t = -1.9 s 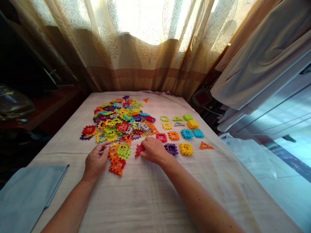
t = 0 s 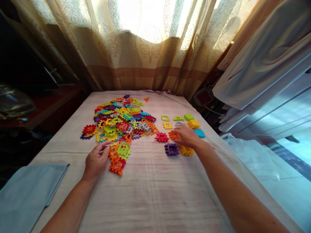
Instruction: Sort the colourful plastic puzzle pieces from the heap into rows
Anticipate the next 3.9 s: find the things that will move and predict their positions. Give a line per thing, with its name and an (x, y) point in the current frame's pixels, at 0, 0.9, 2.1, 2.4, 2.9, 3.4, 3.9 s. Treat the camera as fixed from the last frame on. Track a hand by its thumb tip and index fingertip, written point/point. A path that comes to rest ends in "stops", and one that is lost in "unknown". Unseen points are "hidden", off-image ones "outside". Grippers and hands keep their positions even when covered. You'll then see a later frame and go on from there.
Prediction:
orange triangle piece: (155, 129) (155, 129) (195, 133) (203, 146) (202, 148) (200, 147) (200, 147)
right hand: (174, 139)/(171, 133) (164, 131)/(162, 128) (199, 136)/(196, 134) (210, 147)/(205, 143) (196, 148)/(196, 145) (195, 143)/(193, 142) (133, 166)/(131, 156)

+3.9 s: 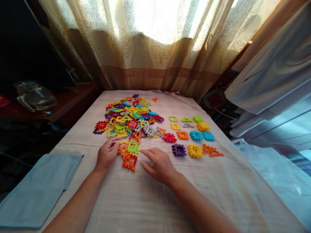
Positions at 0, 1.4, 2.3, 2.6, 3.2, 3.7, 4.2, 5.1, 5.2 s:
orange triangle piece: (129, 162) (217, 153) (215, 155) (215, 155) (215, 155) hidden hidden hidden hidden
orange triangle piece: (123, 150) (123, 150) (123, 150) (123, 150) (130, 149) (217, 150) (214, 151) stops
right hand: (142, 162)/(139, 152) (211, 151)/(212, 149) (170, 150)/(166, 146) (128, 158)/(130, 153) (132, 153)/(132, 151) (220, 149)/(221, 152) (220, 153)/(218, 150) (144, 151)/(141, 145) (139, 150)/(138, 141)

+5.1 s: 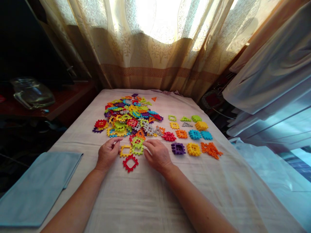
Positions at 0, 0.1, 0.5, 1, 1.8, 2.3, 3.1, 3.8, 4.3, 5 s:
green window square piece: (138, 143) (137, 144) (137, 143) (160, 128) (172, 116) (172, 116) (172, 116) hidden hidden hidden
green square frame piece: (137, 151) (137, 151) (137, 151) (137, 151) (137, 151) (137, 151) (151, 138) (172, 117) stops
grey square piece: hidden hidden hidden (149, 128) (149, 128) (149, 128) (149, 128) (149, 128) (149, 128) (137, 146)
left hand: (119, 142)/(122, 139) (119, 142)/(122, 139) (119, 142)/(122, 139) (119, 142)/(121, 139) (119, 141)/(121, 139) (119, 141)/(121, 139) (119, 142)/(121, 140) (119, 141)/(121, 139) (118, 141)/(120, 139) (114, 139)/(115, 136)
right hand: (145, 149)/(141, 144) (139, 149)/(138, 140) (139, 148)/(137, 144) (164, 127)/(162, 128) (179, 116)/(178, 116) (152, 136)/(149, 137) (155, 143)/(156, 136) (174, 115)/(177, 117) (155, 124)/(154, 122) (136, 157)/(134, 146)

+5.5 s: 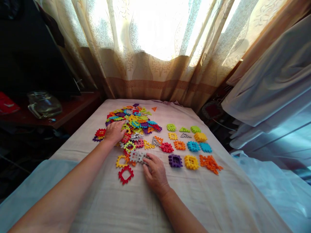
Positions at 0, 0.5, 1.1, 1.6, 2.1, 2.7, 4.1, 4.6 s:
green triangle piece: hidden (132, 130) (152, 150) (184, 128) stops
green square frame piece: (130, 148) (130, 148) (130, 148) (130, 148) (130, 148) (130, 148) (171, 126) (169, 126)
left hand: (125, 129)/(125, 123) (134, 128)/(132, 128) (150, 152)/(148, 153) (121, 136)/(120, 136) (109, 136)/(111, 138) (108, 137)/(110, 138) stops
right hand: (146, 165)/(142, 160) (148, 163)/(144, 156) (153, 156)/(153, 149) (188, 129)/(187, 128) (191, 129)/(189, 127) (141, 142)/(140, 141) (175, 128)/(171, 122) (156, 166)/(149, 164)

